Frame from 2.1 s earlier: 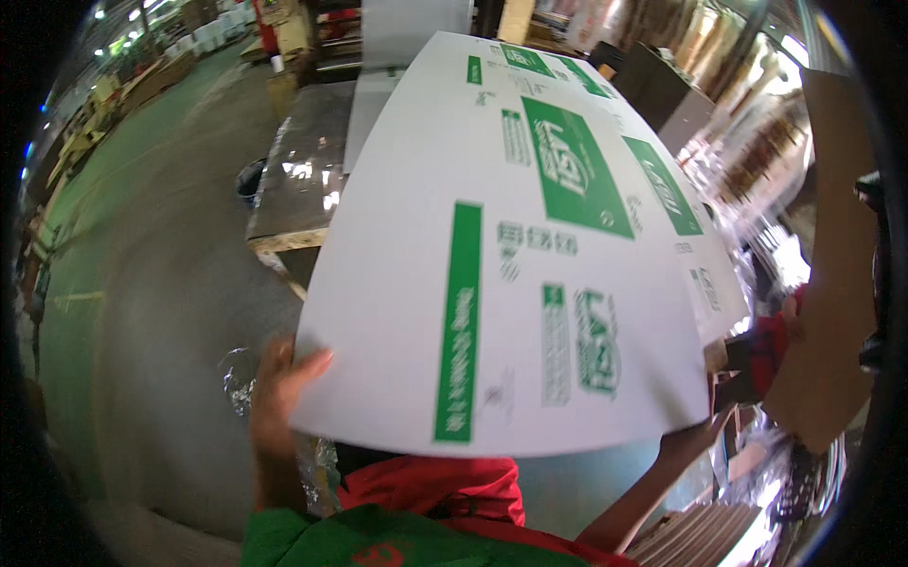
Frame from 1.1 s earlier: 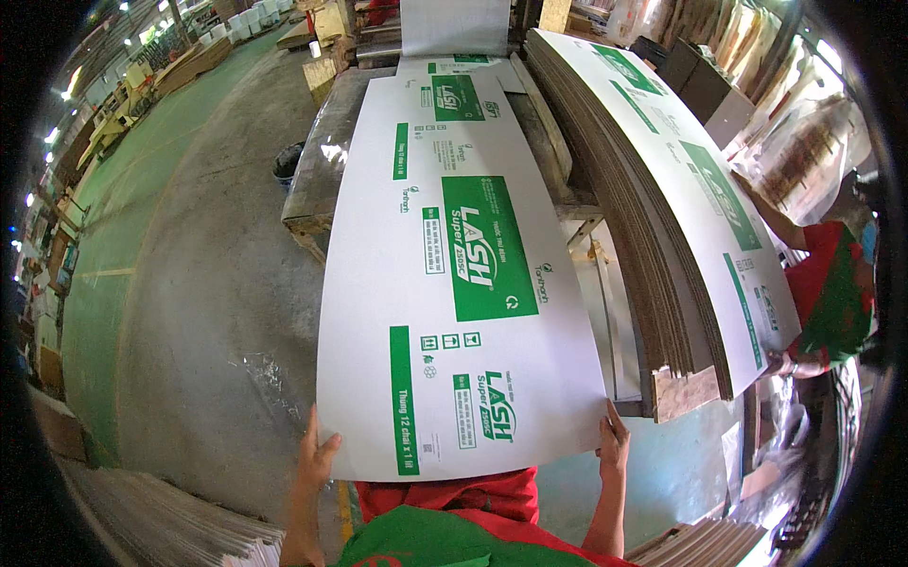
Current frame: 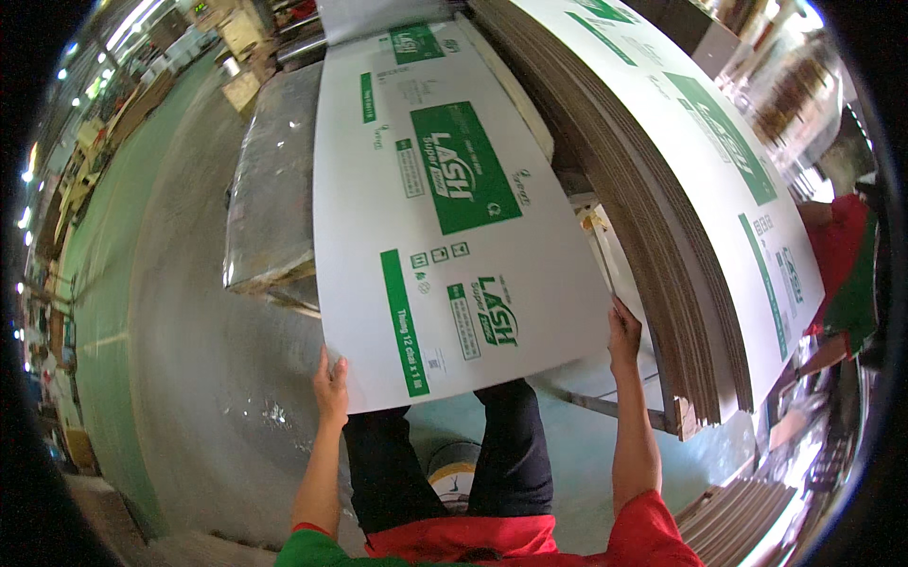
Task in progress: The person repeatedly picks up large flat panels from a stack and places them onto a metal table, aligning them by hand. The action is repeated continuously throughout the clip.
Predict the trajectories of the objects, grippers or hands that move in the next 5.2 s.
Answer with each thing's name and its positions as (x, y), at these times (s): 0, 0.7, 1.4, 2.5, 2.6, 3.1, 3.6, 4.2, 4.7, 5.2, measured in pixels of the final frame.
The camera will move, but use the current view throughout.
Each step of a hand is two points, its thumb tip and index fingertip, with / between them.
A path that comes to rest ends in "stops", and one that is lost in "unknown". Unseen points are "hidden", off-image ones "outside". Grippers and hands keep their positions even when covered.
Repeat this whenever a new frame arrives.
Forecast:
white cardboard sheet with green print: (433, 156) (391, 195) (391, 195) (391, 195) (391, 195) hidden hidden hidden hidden hidden
white cardboard sheet with green print: (695, 135) (693, 213) (697, 389) (510, 510) (508, 509) (486, 414) (449, 318) (444, 313) stops
white cardboard sheet with green print: hidden hidden hidden (706, 254) (706, 254) (706, 254) (706, 254) (724, 312) (657, 517) outside
left hand: (344, 364)/(327, 346) (378, 408)/(357, 394) outside outside outside (435, 545)/(415, 526) (394, 465)/(382, 446) (443, 429)/(448, 433) (566, 545)/(571, 527) outside
right hand: (609, 311)/(611, 297) (708, 377)/(723, 353) (771, 483)/(770, 463) (652, 513)/(652, 499) (647, 516)/(647, 503) (647, 444)/(646, 431) (622, 366)/(620, 351) (706, 449)/(728, 434) outside/(574, 564) (677, 507)/(676, 493)

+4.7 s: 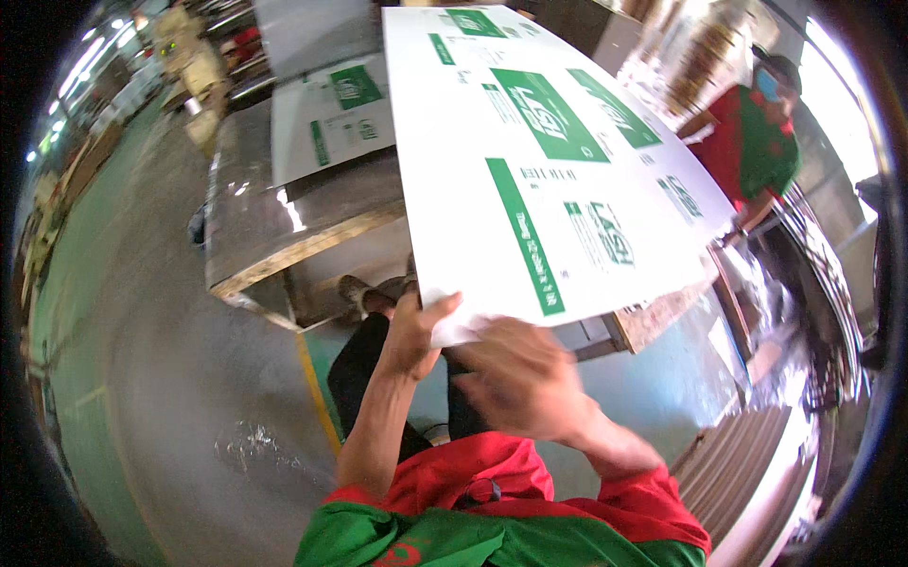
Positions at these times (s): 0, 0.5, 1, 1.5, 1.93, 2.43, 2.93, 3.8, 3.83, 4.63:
white cardboard sheet with green print: (525, 142) (358, 200) (343, 239) (331, 210) (342, 153) (335, 130) (379, 98) stops
white cardboard sheet with green print: hidden (570, 111) (570, 111) (570, 111) (570, 111) (570, 111) (570, 111) (565, 134) (560, 135) (388, 257)
left hand: (454, 290)/(464, 281) (295, 476)/(303, 459) (314, 472)/(320, 467) (310, 470)/(307, 456) (309, 355)/(313, 352) (290, 276)/(297, 284) (321, 262)/(328, 274) (518, 217)/(513, 226) (504, 217)/(500, 230) (353, 489)/(330, 470)
right hand: (486, 393)/(481, 348) (639, 333)/(632, 323) (575, 363)/(570, 352) (578, 358)/(575, 349) (557, 265)/(556, 261) (510, 197)/(510, 194) (574, 251)/(590, 212) (650, 246)/(661, 234) (675, 252)/(686, 247) (595, 387)/(588, 375)

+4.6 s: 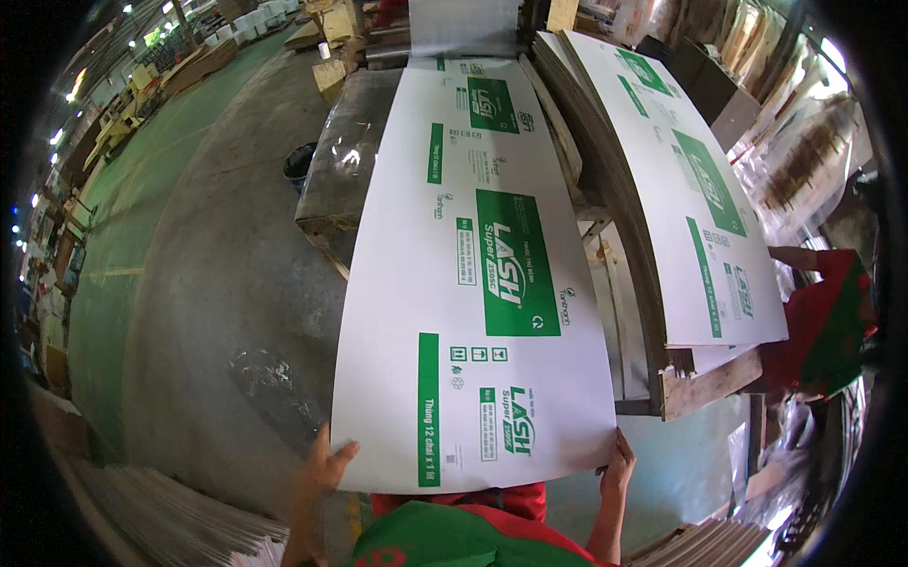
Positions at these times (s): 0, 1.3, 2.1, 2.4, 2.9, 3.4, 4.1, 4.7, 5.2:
white cardboard sheet with green print: (480, 248) (509, 193) (499, 240) (499, 240) (499, 240) (499, 240) hidden hidden hidden
white cardboard sheet with green print: (681, 181) (681, 181) (678, 318) (679, 313) (480, 450) (468, 409) (478, 317) (470, 251) (487, 249)
left hand: (355, 441)/(342, 417) (405, 269)/(391, 273) (627, 422)/(624, 415) (607, 449)/(589, 444) (365, 513)/(362, 500) (386, 523)/(375, 502) (399, 418)/(395, 406) (394, 329)/(380, 335) (466, 368)/(454, 358)
right hand: (613, 442)/(612, 429) (585, 291)/(594, 280) (661, 411)/(668, 395) (761, 438)/(757, 438) (594, 502)/(600, 486) (579, 501)/(584, 488) (602, 402)/(604, 391) (587, 315)/(586, 309) (613, 428)/(636, 407)

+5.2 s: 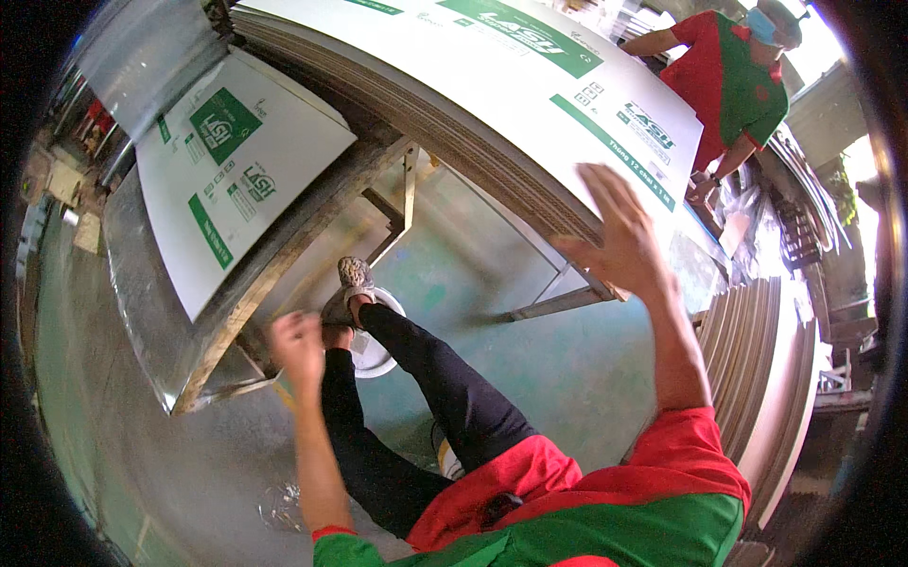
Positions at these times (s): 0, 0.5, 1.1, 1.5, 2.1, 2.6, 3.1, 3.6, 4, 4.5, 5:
white cardboard sheet with green print: (511, 60) (502, 57) (276, 282) (310, 320) (280, 263) (257, 218) (235, 193) (220, 189) stops
white cardboard sheet with green print: hidden hidden (474, 67) (474, 67) (474, 67) (474, 67) (474, 67) (536, 107) (548, 199) (381, 434) (354, 454)
left hand: (309, 319)/(291, 318) (624, 172)/(622, 179) outside/(330, 556) (385, 543)/(380, 529) (333, 504)/(321, 490) (286, 415)/(291, 407) (216, 353)/(228, 357) (499, 308)/(507, 302) (579, 400)/(572, 376) outside/(403, 556) (433, 566)/(403, 554)
right hand: (562, 238)/(569, 178) (647, 254)/(654, 227) (602, 323)/(595, 301) (579, 359)/(569, 337) (535, 295)/(526, 280) (473, 206)/(469, 196) (391, 180)/(393, 167) (641, 291)/(638, 264) (696, 357)/(714, 331) (632, 339)/(629, 322) (584, 373)/(575, 352)

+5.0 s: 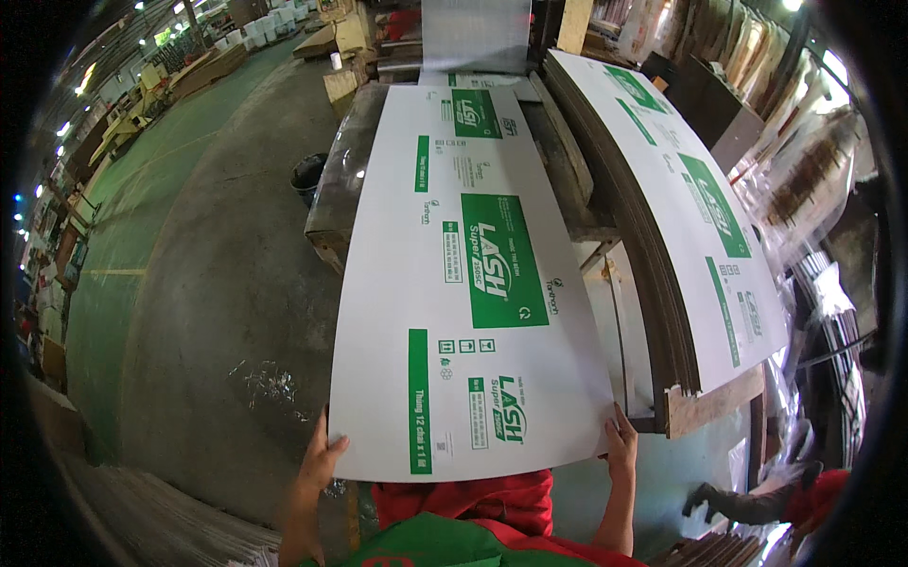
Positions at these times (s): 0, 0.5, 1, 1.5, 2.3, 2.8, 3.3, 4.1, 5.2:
white cardboard sheet with green print: (468, 248) (504, 206) (505, 163) (527, 139) (519, 186) (519, 186) (519, 186) hidden hidden
white cardboard sheet with green print: (688, 198) (688, 198) (688, 198) (688, 198) (714, 266) (695, 315) (511, 410) (519, 287) (543, 328)
white cardboard sheet with green print: hidden hidden hidden hidden hidden hidden (710, 267) (710, 267) (710, 354)
left hand: (346, 436)/(335, 410) (382, 363)/(361, 335) (401, 287)/(385, 276) (378, 223)/(377, 228) (687, 391)/(664, 398) (590, 445)/(577, 436) (373, 535)/(372, 538) (403, 415)/(404, 423) (560, 490)/(559, 481)
right hand: (607, 425)/(612, 408) (624, 377)/(626, 367) (623, 291)/(625, 287) (582, 247)/(591, 229) (728, 389)/(723, 369) (756, 457)/(759, 445) (621, 518)/(623, 513) (649, 414)/(647, 414) (711, 434)/(731, 421)

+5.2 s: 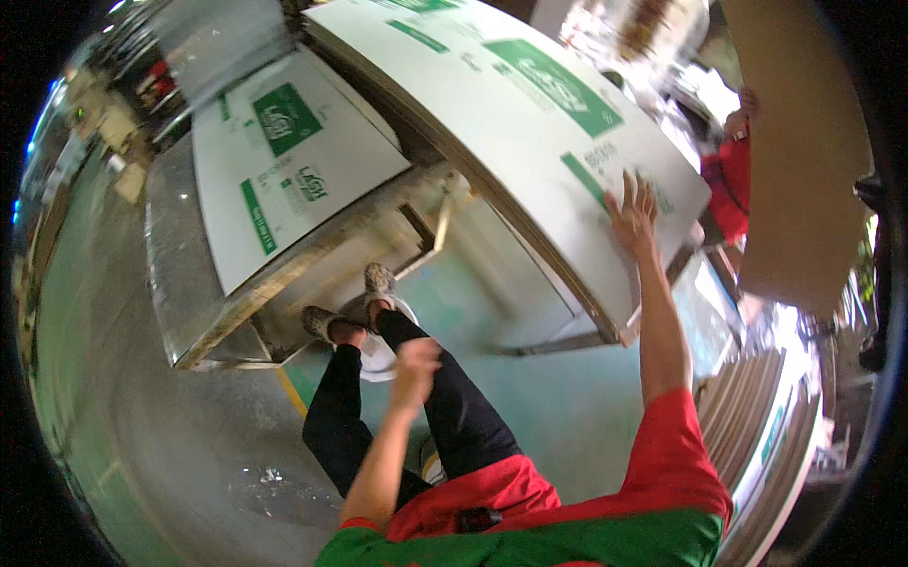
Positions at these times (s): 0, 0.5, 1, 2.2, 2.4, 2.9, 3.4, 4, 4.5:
white cardboard sheet with green print: (532, 106) (545, 159) (336, 475) (270, 298) (259, 285) (303, 276) (319, 334) (319, 334) hidden
white cardboard sheet with green print: (802, 156) (802, 156) (802, 156) (802, 156) (802, 156) (802, 156) (689, 240) (692, 346) (491, 549)
left hand: (429, 350)/(430, 342) (503, 368)/(499, 370) (346, 559)/(349, 546) (297, 472)/(299, 465) (300, 464)/(306, 451) (286, 422)/(292, 425) (471, 534)/(452, 527) (673, 510)/(651, 499) outside
right hand: (606, 194)/(627, 172) (718, 248)/(725, 240) (606, 408)/(598, 384) (541, 339)/(539, 324) (541, 317)/(535, 303) (506, 282)/(505, 273) (720, 431)/(760, 386) (730, 522)/(730, 503) (662, 515)/(658, 492)

